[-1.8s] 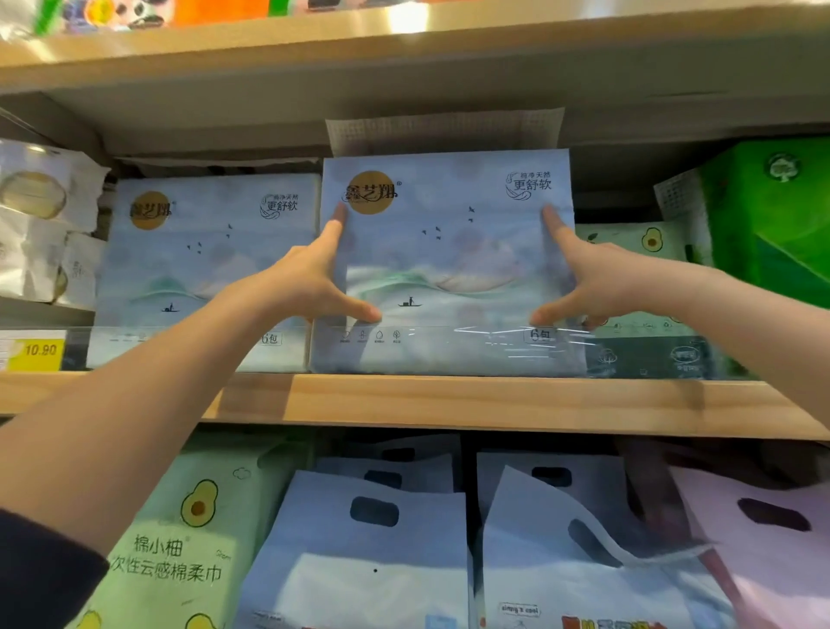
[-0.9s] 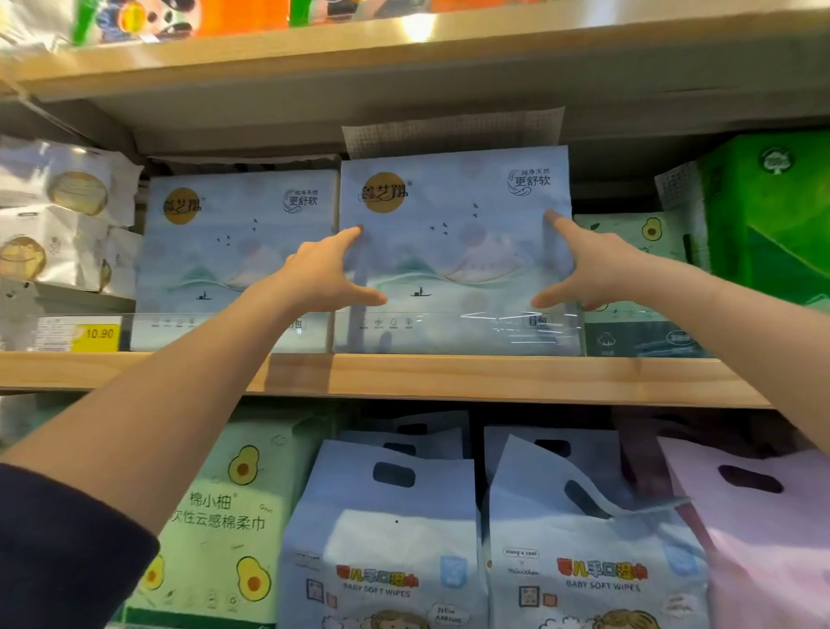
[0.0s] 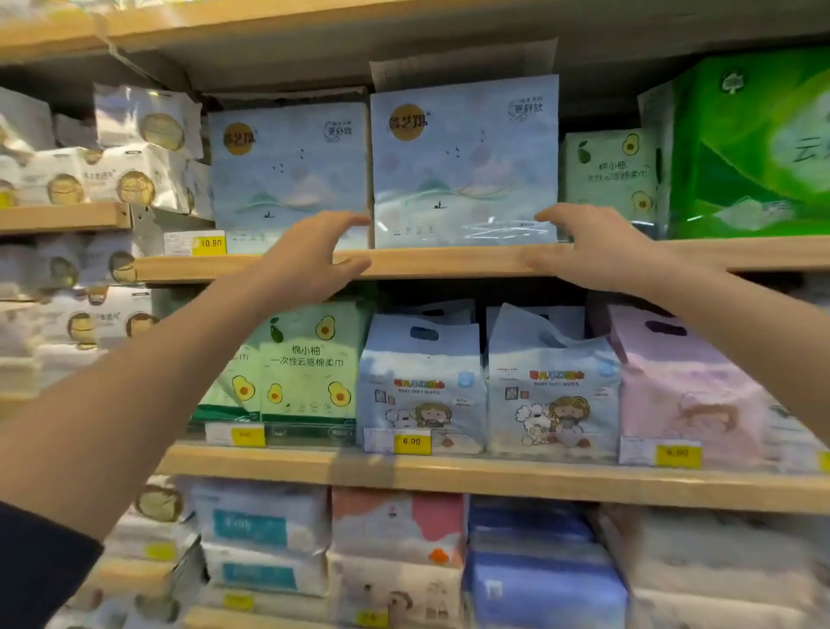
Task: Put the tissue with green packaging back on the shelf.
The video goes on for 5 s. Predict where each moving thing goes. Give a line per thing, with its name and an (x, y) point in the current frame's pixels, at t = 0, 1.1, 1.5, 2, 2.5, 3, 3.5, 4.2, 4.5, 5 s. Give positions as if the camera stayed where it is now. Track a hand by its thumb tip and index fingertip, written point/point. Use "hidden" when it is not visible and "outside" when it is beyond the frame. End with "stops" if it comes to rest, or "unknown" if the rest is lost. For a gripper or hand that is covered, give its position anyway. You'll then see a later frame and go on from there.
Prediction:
left hand: (372, 255)/(371, 210) outside unknown
right hand: (523, 256)/(534, 210) outside unknown

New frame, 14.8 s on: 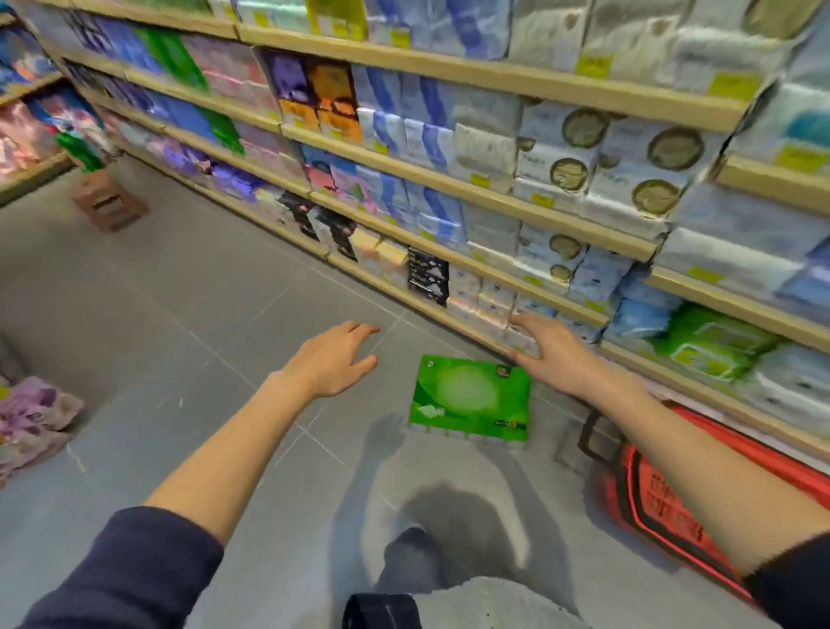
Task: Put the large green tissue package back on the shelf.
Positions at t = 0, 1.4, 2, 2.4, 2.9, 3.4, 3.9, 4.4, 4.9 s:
large bright green tissue package: (471, 398) (471, 398) (475, 417) (474, 419) (467, 375) (486, 247) (655, 127) hidden hidden
left hand: (377, 352)/(378, 322) (436, 381)/(435, 364) (441, 398)/(430, 371) (438, 402)/(431, 369) (424, 355)/(420, 316) (404, 231)/(403, 163) (474, 107)/outside unknown
right hand: (510, 353)/(508, 315) (508, 391)/(519, 376) (504, 416)/(515, 382) (504, 416)/(513, 380) (506, 373)/(519, 333) (537, 269)/(579, 193) (709, 249)/outside unknown

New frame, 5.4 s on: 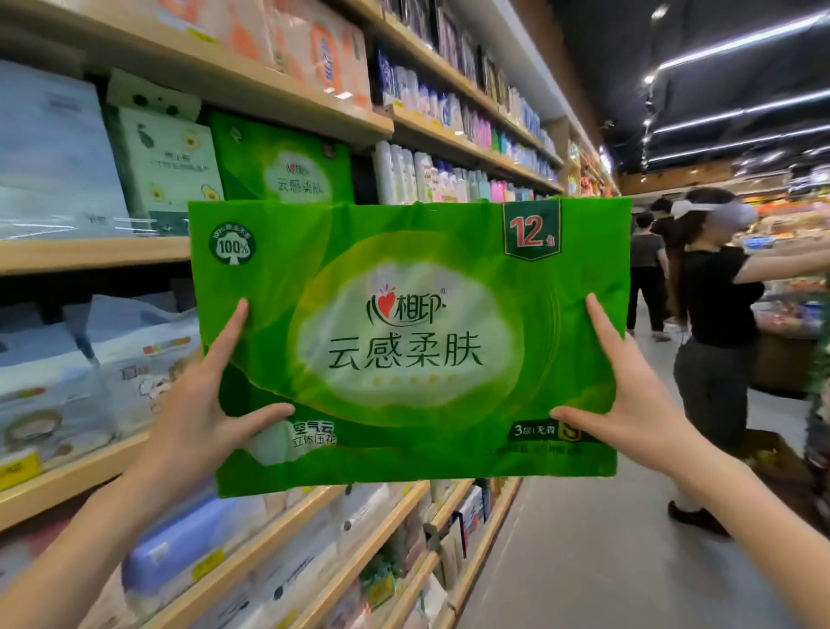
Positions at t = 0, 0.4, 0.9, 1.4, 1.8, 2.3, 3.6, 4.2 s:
large bright green tissue package: (412, 344) (439, 296) (467, 261) (413, 223) (400, 169) (360, 154) (337, 174) (319, 181)
left hand: (294, 411)/(249, 289) (362, 341)/(344, 263) (417, 297)/(404, 239) (374, 255)/(374, 196) (362, 199)/(372, 148) (328, 179)/(326, 131) (336, 161)/(326, 113) (316, 165)/(300, 123)
right hand: (547, 409)/(589, 288) (529, 343)/(557, 264) (520, 290)/(544, 235) (452, 256)/(480, 210) (433, 209)/(459, 175) (386, 196)/(416, 164) (357, 156)/(376, 121) (341, 166)/(347, 133)

